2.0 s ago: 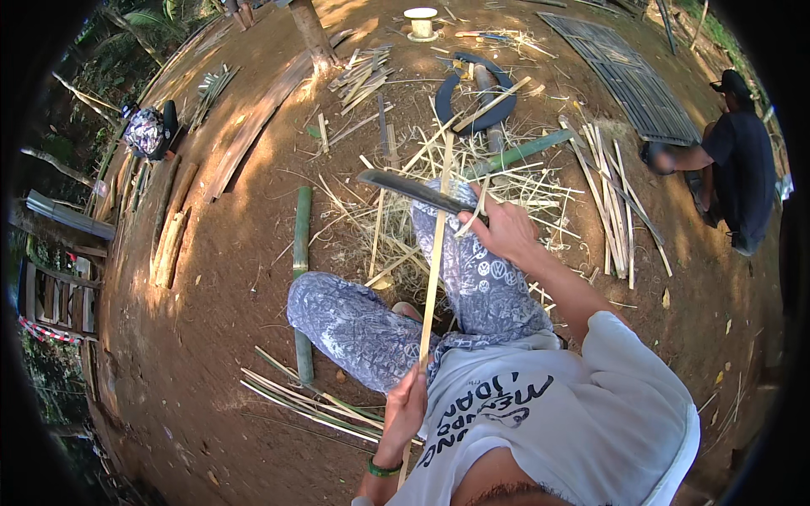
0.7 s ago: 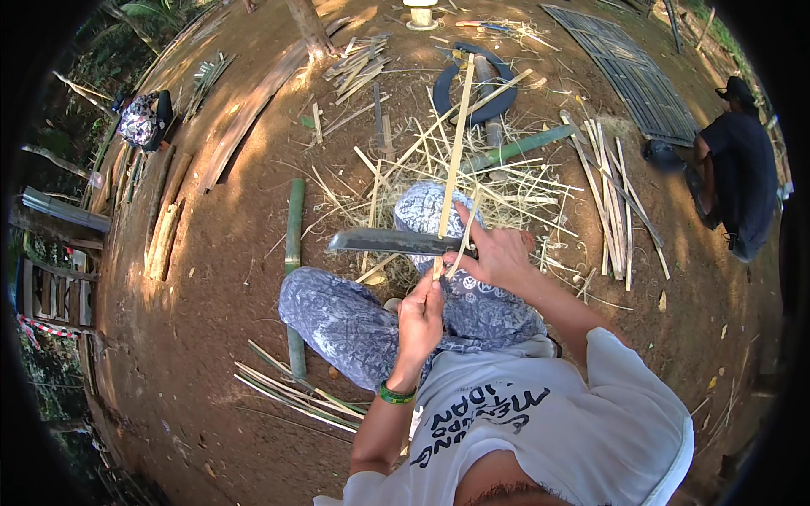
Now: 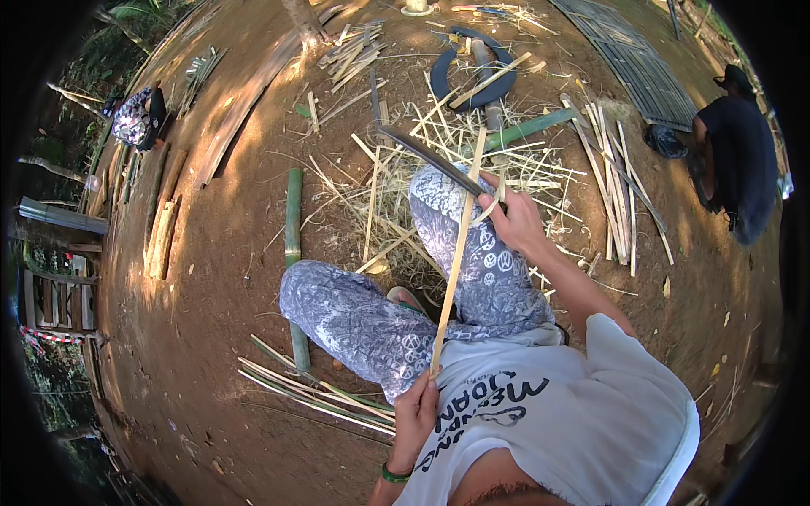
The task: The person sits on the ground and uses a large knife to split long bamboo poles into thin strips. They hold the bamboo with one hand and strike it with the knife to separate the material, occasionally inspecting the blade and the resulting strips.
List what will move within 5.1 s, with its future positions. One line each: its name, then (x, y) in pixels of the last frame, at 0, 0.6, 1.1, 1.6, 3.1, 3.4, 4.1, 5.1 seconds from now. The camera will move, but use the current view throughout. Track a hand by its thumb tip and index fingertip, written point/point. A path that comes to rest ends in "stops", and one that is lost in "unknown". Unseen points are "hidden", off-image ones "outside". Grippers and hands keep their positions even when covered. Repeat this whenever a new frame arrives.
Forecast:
large knife: (453, 172) (425, 230) (425, 234) (423, 222) (511, 141) (492, 89) outside (358, 59)
thin bamboo strip: (452, 281) (441, 216) (438, 229) (435, 247) (422, 326) (412, 227) (262, 134) (316, 192)
left hand: (431, 381)/(435, 363) (438, 290)/(445, 273) (436, 308)/(439, 290) (429, 334)/(430, 316) (406, 443)/(407, 431) (394, 365)/(394, 351) (228, 236)/(229, 243) (315, 217)/(319, 190)
right hand: (478, 201)/(484, 176) (452, 240)/(466, 186) (455, 241)/(469, 189) (453, 242)/(471, 189) (530, 180)/(525, 172) (485, 144)/(477, 136) outside (367, 78)/(359, 67)

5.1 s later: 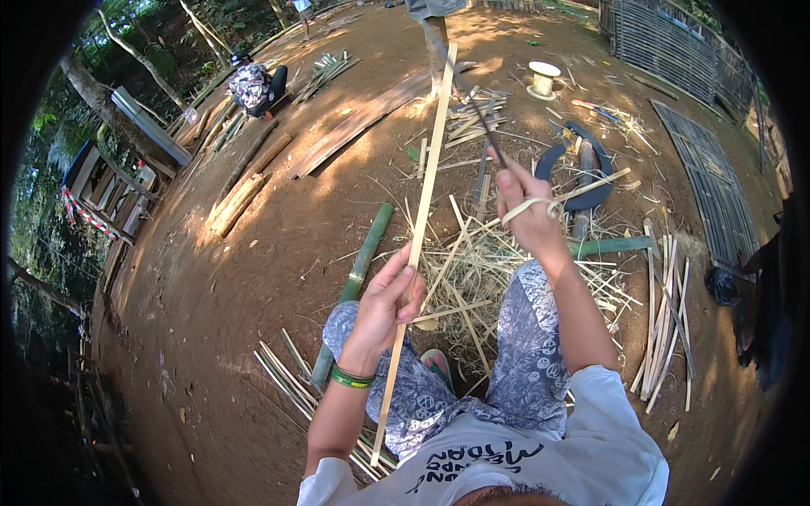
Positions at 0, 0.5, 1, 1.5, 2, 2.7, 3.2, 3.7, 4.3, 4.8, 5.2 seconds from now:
large knife: (496, 149) (476, 301) (482, 318) (492, 301) (480, 320) (484, 321) (486, 323) (546, 284) (499, 314) (513, 297) (521, 291)
thin bamboo strip: (416, 247) (494, 295) (499, 314) (491, 330) (490, 323) (477, 340) (464, 358) (445, 394) (499, 332) (481, 360) (465, 378)
left hand: (408, 269)/(419, 245) (482, 311)/(493, 292) (490, 326)/(499, 329) (479, 345)/(489, 327) (477, 343)/(488, 335) (447, 387)/(458, 364) (425, 415)/(437, 394) (392, 450)/(403, 434) (483, 358)/(493, 339) (442, 409)/(455, 388) (402, 447)/(414, 428)
right hand: (500, 172)/(492, 154) (502, 325)/(518, 272) (503, 342)/(524, 289) (510, 328)/(530, 282) (500, 340)/(531, 289) (501, 343)/(532, 290) (506, 345)/(537, 293) (561, 319)/(576, 290) (517, 338)/(547, 291) (532, 323)/(555, 284) (537, 319)/(557, 287)

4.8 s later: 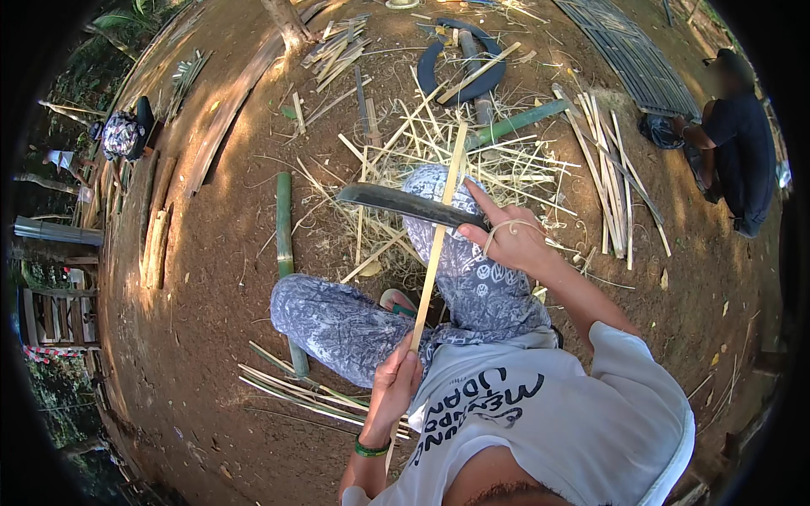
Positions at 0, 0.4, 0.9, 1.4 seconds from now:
large knife: (430, 211) (438, 200) (451, 108) (391, 6)
thin bamboo strip: (428, 288) (423, 311) (377, 294) (293, 255)
left hand: (413, 355)/(416, 328) (397, 406)/(399, 383) (360, 392)/(356, 375) (301, 320)/(302, 319)
right hand: (463, 230)/(472, 179) (467, 224)/(477, 182) (448, 164)/(448, 168) (348, 69)/(359, 67)

